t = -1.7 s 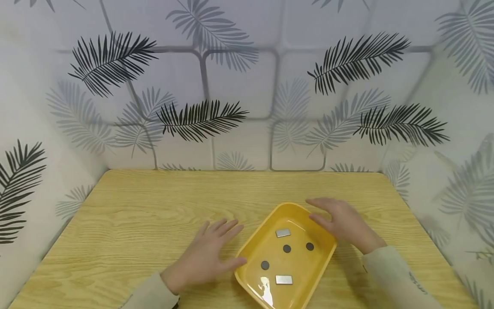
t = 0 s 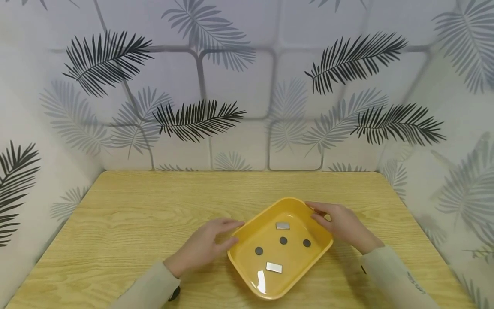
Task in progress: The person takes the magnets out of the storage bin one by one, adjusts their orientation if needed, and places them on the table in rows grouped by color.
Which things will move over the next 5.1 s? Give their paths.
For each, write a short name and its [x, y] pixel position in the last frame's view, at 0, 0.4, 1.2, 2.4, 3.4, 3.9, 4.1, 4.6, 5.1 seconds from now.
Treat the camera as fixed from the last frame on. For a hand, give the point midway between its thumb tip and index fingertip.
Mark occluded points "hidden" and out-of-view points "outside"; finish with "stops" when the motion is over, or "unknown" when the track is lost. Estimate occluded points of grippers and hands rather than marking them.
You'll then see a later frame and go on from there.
yellow plastic storage bin: [281, 247] [280, 245] [281, 244] [280, 240] [280, 226] [281, 219] [282, 217] [284, 212] [284, 211]
silver rectangular magnet: [274, 268] [272, 264] [272, 264] [271, 259] [266, 242] [266, 233] [267, 231] [269, 225] [269, 225]
silver rectangular magnet: [283, 226] [283, 224] [284, 224] [285, 222] [291, 214] [293, 210] [294, 208] [296, 204] [297, 204]
black round magnet: [283, 240] [283, 238] [283, 238] [284, 235] [285, 226] [286, 220] [287, 219] [289, 214] [290, 213]
left hand: [242, 225] [242, 219] [236, 225] [240, 232] [239, 208] [242, 198] [243, 196] [246, 190] [246, 189]
right hand: [306, 206] [306, 205] [307, 201] [306, 202] [313, 200] [315, 198] [316, 196] [318, 193] [318, 193]

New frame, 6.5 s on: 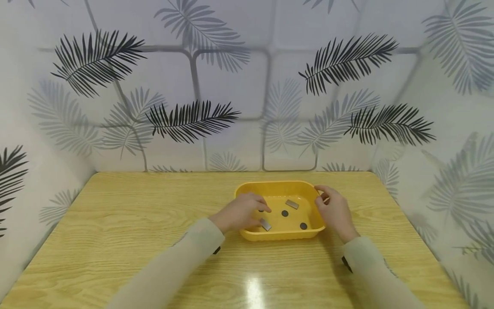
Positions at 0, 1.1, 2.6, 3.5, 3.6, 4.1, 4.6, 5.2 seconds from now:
silver rectangular magnet: [265, 225] [268, 224] [269, 221] [257, 200] [254, 199] [234, 194] [219, 196] [212, 203]
left hand: [266, 214] [271, 219] [270, 219] [260, 200] [258, 198] [240, 194] [225, 196] [218, 201]

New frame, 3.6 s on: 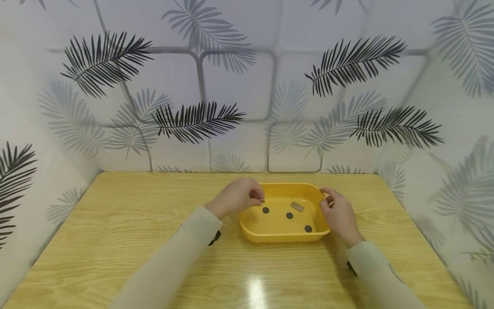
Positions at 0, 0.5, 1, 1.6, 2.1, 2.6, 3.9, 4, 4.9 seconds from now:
silver rectangular magnet: [259, 200] [239, 196] [223, 197] [216, 204] [217, 203] [221, 211] stops
left hand: [262, 200] [244, 195] [230, 197] [222, 202] [223, 202] [224, 203] stops

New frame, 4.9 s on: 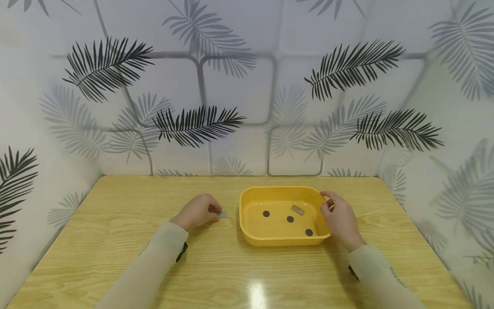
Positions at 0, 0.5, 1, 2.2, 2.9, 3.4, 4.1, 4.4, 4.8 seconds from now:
left hand: [224, 209] [237, 196] [258, 193] [291, 206] [300, 208] [301, 213] [297, 215] [293, 215] [288, 221]

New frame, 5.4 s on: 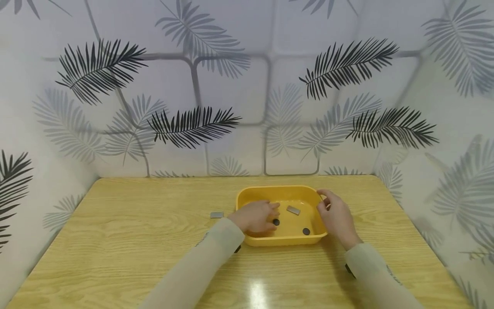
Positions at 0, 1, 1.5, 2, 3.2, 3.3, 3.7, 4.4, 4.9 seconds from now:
silver rectangular magnet: [293, 210] [294, 213] [293, 222] [293, 224] [291, 213] [290, 210] [276, 201] [243, 193] [222, 194]
left hand: [277, 216] [293, 213] [292, 218] [291, 220] [287, 209] [286, 207] [274, 199] [243, 192] [225, 192]

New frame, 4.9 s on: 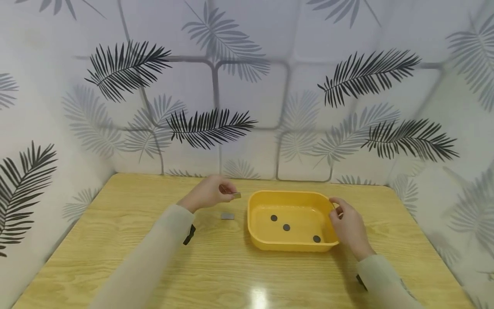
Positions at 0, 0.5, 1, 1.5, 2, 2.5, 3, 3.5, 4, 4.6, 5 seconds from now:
silver rectangular magnet: [235, 196] [216, 204] [200, 210] [198, 214] stops
left hand: [237, 194] [219, 202] [206, 206] [204, 211] [204, 211] [204, 212] [208, 205] [226, 198] [249, 195] [269, 203] [280, 209]

